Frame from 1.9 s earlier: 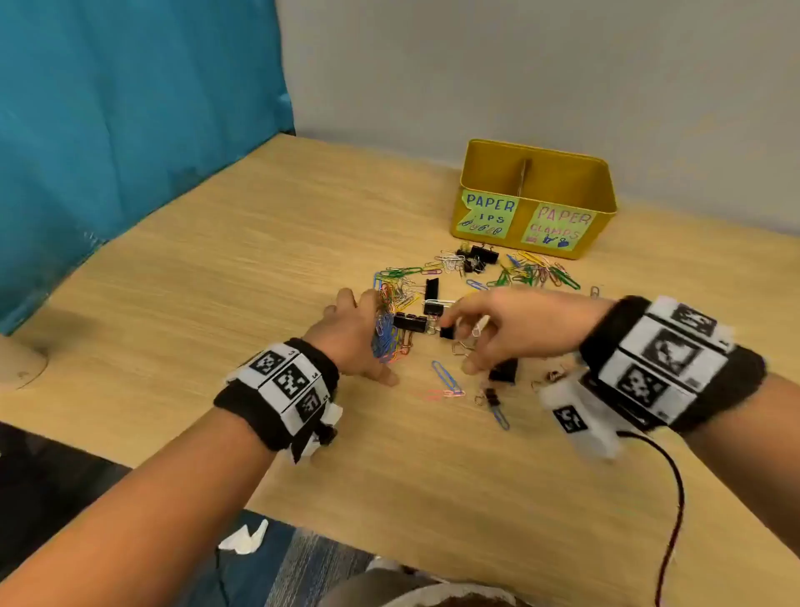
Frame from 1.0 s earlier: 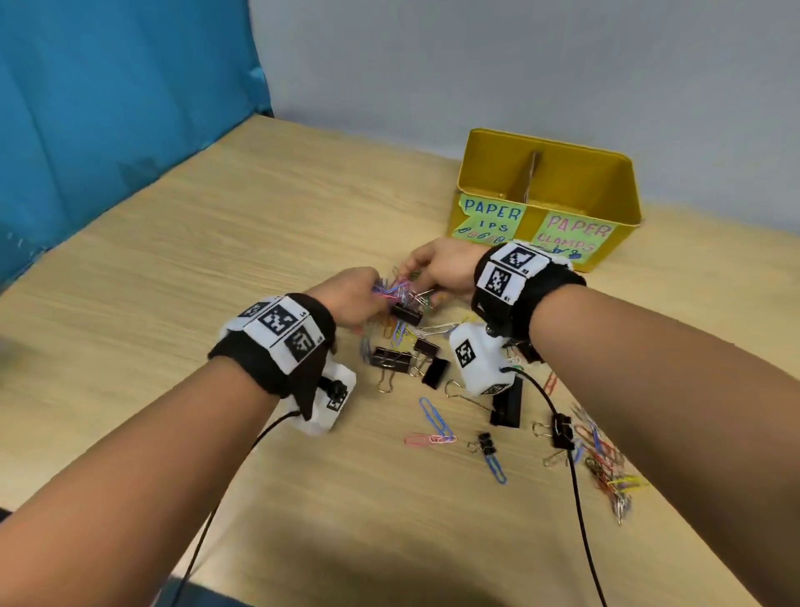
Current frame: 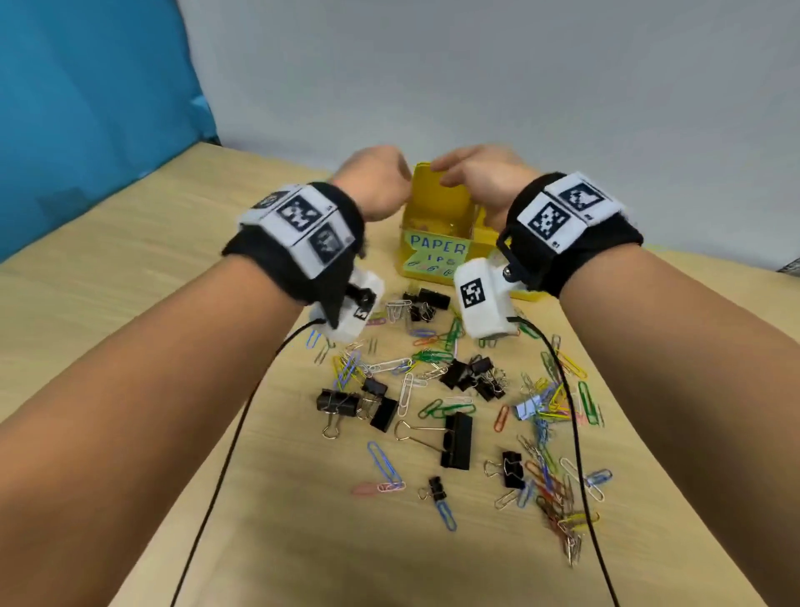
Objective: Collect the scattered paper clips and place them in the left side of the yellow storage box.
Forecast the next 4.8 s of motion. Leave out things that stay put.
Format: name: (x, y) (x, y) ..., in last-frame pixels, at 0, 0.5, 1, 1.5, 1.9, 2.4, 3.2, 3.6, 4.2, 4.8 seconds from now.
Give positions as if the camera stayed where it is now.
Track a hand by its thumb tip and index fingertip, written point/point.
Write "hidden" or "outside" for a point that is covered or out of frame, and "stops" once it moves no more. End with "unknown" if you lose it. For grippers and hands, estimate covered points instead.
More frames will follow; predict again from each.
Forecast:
medium black binder clip: (338, 402) (338, 402) (338, 402) (338, 402) (338, 402) (338, 402) (298, 355) (288, 336) (274, 311) (274, 311)
medium black binder clip: (432, 299) (432, 299) (432, 299) (374, 295) (331, 292) (322, 293) (305, 294) stops
medium black binder clip: (384, 414) (384, 414) (384, 414) (384, 414) (384, 414) (384, 414) (384, 414) (384, 414) (401, 319) (372, 305)
left hand: (406, 186)/(405, 179) (350, 365)/(376, 335) (391, 339)/(422, 329) (381, 319)/(396, 272) (322, 297)/(345, 279) (343, 316)/(346, 303) (295, 330)/(306, 337) (341, 319)/(361, 298) (328, 332)/(343, 320) (349, 325)/(373, 303)
right hand: (438, 180)/(428, 171) (448, 304)/(437, 303) (491, 299)/(477, 293) (444, 313)/(406, 305) (436, 308)/(421, 312) (446, 332)/(449, 326) (414, 308)/(380, 300) (384, 404)/(386, 387) (390, 273)/(385, 276) (381, 269)/(350, 260)

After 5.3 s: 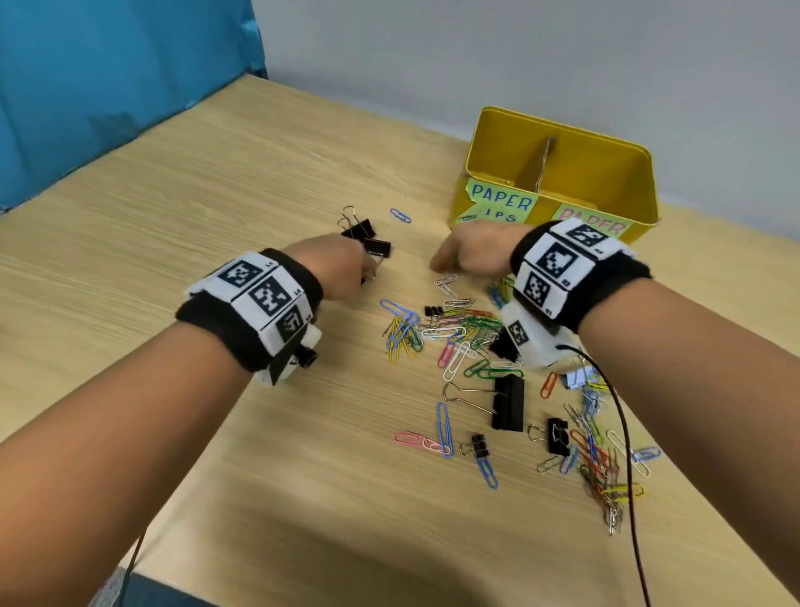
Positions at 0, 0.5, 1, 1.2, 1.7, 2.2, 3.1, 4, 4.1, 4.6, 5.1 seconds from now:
bunch of colored paper clips: (455, 335) (455, 335) (455, 335) (455, 335) (455, 335) (455, 335) (455, 335) (442, 330) (445, 322) (471, 310) (524, 123)
large black binder clip: (508, 403) (508, 403) (519, 417) (497, 483) (477, 503) stops
small black binder clip: (479, 446) (479, 446) (479, 446) (469, 426) (441, 366) (379, 509) stops
left hand: (350, 271)/(369, 270) (410, 263)/(410, 264) (424, 302)/(439, 305) (415, 295)/(430, 300) (448, 328)/(463, 329) (417, 451)/(400, 428) (459, 381)/(436, 369) (435, 377)/(421, 287) (432, 358)/(423, 294) (441, 316)/(437, 303) (491, 154)/(511, 140)
right hand: (455, 256)/(435, 262) (503, 287)/(460, 289) (503, 394)/(506, 369) (481, 459)/(474, 440) (445, 371)/(443, 360) (496, 451)/(494, 426) (469, 419)/(473, 409) (455, 369)/(440, 278) (453, 357)/(440, 288) (471, 314)/(475, 308) (526, 109)/(533, 95)

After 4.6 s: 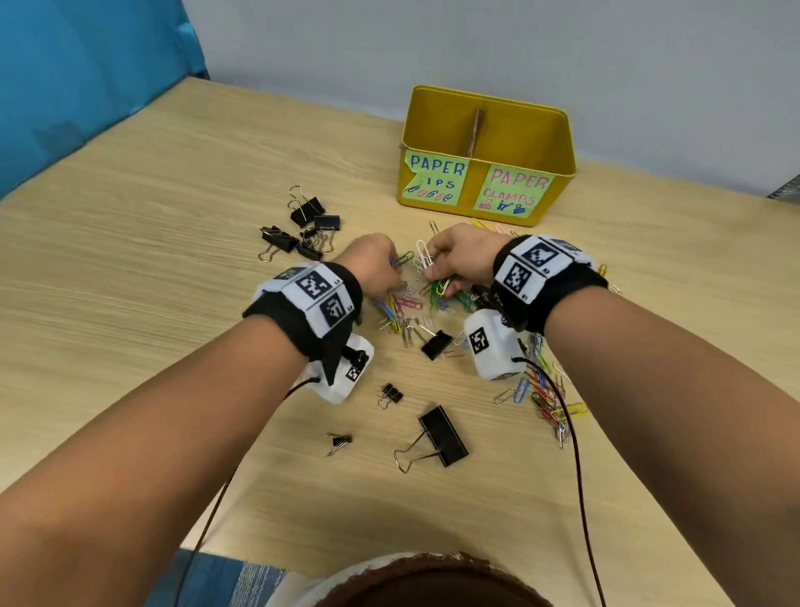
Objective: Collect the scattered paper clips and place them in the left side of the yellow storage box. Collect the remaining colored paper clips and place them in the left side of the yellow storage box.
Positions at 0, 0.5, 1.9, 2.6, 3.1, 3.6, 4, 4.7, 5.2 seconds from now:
bunch of colored paper clips: (421, 270) (440, 87) hidden hidden hidden hidden hidden hidden hidden
medium black binder clip: (436, 344) (436, 344) (436, 344) (418, 357) (395, 354) (364, 379) stops
small black binder clip: hidden hidden hidden hidden (420, 370) (419, 357) hidden hidden (450, 317)
left hand: (397, 281)/(394, 271) (420, 125)/(432, 108) (438, 328)/(446, 299) (409, 380)/(429, 336) (395, 371)/(398, 350) (387, 358)/(375, 343) (378, 341)/(386, 328) (368, 381)/(367, 371) (405, 345)/(404, 335)
right hand: (424, 276)/(426, 269) (442, 79)/(444, 66) (488, 307)/(461, 308) (473, 329)/(455, 328) (434, 356)/(418, 341) (425, 346)/(423, 338) (417, 335)/(401, 321) (437, 316)/(418, 319) (450, 384)/(446, 371)

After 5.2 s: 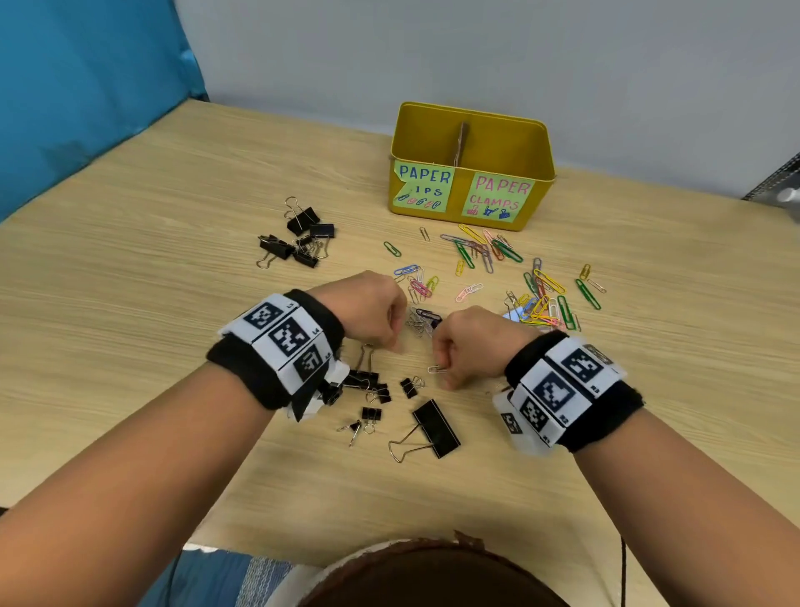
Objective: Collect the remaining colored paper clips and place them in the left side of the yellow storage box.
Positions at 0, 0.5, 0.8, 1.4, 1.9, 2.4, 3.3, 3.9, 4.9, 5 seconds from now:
bunch of colored paper clips: (481, 248) (481, 248) (481, 248) (481, 248) (481, 248) (462, 249) (439, 280) (443, 291) (451, 84) (446, 92)
small black binder clip: (429, 319) (429, 319) (429, 319) (440, 303) (468, 339) stops
left hand: (398, 343)/(397, 334) (389, 325)/(390, 288) (408, 325)/(391, 283) (434, 340)/(415, 285) (430, 290)/(411, 269) (414, 298)/(408, 286) (419, 257)/(436, 248) (434, 322)/(428, 273) (445, 91)/(447, 82) (444, 99)/(442, 97)
right hand: (442, 379)/(438, 367) (463, 359)/(448, 354) (499, 372)/(478, 360) (457, 286)/(437, 283) (485, 305)/(476, 307) (473, 266)/(467, 272) (462, 258)/(443, 249) (442, 324)/(446, 272) (453, 90)/(452, 81) (447, 100)/(446, 89)

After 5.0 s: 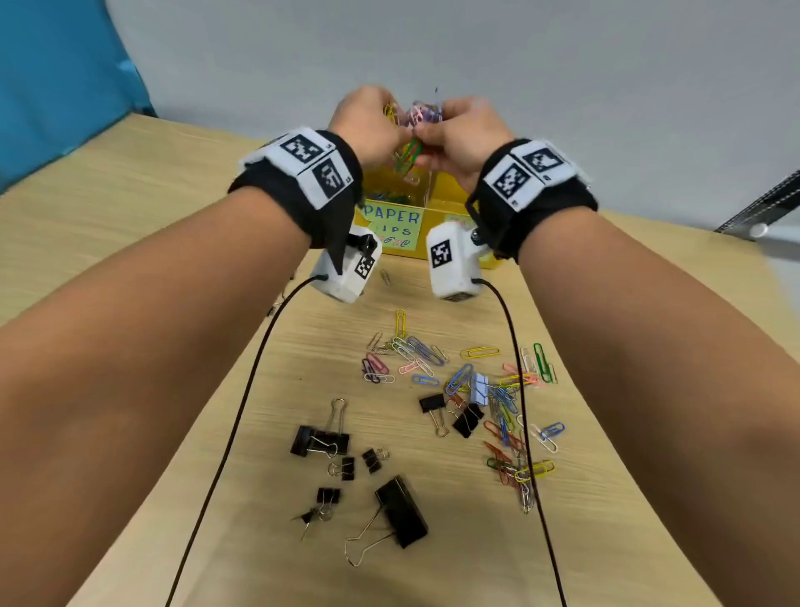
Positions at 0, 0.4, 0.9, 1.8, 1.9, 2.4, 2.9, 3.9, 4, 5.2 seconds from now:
bunch of colored paper clips: (412, 131) (397, 198) hidden hidden hidden hidden hidden hidden hidden hidden
bunch of colored paper clips: (495, 395) (495, 395) (495, 395) (456, 356) (463, 362) (476, 376) (454, 393) (448, 376) stops
light blue binder clip: (479, 389) (479, 389) (479, 389) (479, 389) (479, 389) (475, 396) (491, 364) hidden hidden (414, 483)
black binder clip: (468, 421) (468, 421) (468, 421) (468, 421) (468, 421) (468, 421) (468, 421) (468, 421) (468, 421) (414, 402)
left hand: (411, 136)/(409, 134) (408, 159)/(404, 145) (385, 347)/(397, 328) (442, 364)/(445, 322) (461, 359)/(452, 337) (463, 387)/(460, 377) (508, 374)/(490, 346) (438, 371)/(438, 363) (428, 397)/(423, 398) (440, 396)/(441, 384)
right hand: (414, 136)/(412, 127) (456, 156)/(452, 145) (536, 362)/(534, 362) (449, 374)/(471, 333) (466, 356)/(486, 327) (479, 381)/(480, 365) (500, 349)/(497, 363) (506, 324)/(512, 327) (504, 325)/(508, 327) (513, 421)/(518, 408)

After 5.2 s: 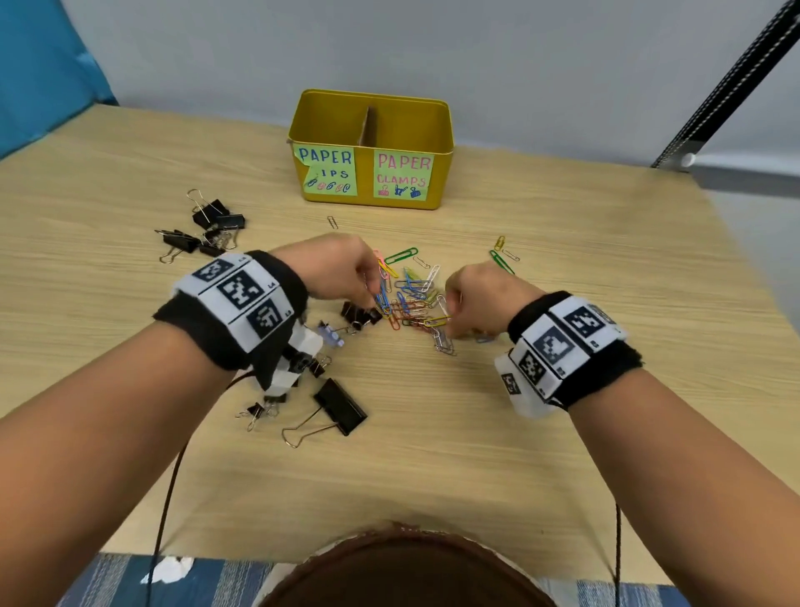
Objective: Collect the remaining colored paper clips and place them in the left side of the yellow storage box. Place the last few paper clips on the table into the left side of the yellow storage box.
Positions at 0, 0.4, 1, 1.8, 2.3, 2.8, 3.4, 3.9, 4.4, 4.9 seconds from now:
bunch of colored paper clips: (410, 297) (387, 284) (399, 278) (398, 284) (404, 282) (402, 280) (401, 270) (353, 112) (337, 143) (337, 143)
small black binder clip: (371, 315) (369, 313) (363, 343) stops
black binder clip: (354, 314) (329, 372) (329, 372) (329, 372) (329, 372) hidden hidden hidden hidden hidden
left hand: (376, 305)/(378, 297) (334, 350)/(338, 349) (351, 296)/(362, 288) (360, 271)/(387, 253) (357, 306)/(362, 286) (381, 315)/(386, 260) (385, 277)/(391, 265) (339, 114)/(341, 101) (311, 103)/(318, 86) (320, 228)/(328, 220)
right hand: (448, 327)/(453, 315) (421, 300)/(414, 295) (490, 238)/(492, 235) (440, 263)/(416, 255) (451, 305)/(444, 272) (398, 311)/(414, 265) (410, 280)/(400, 264) (364, 132)/(360, 107) (337, 88)/(325, 91) (391, 243)/(375, 246)

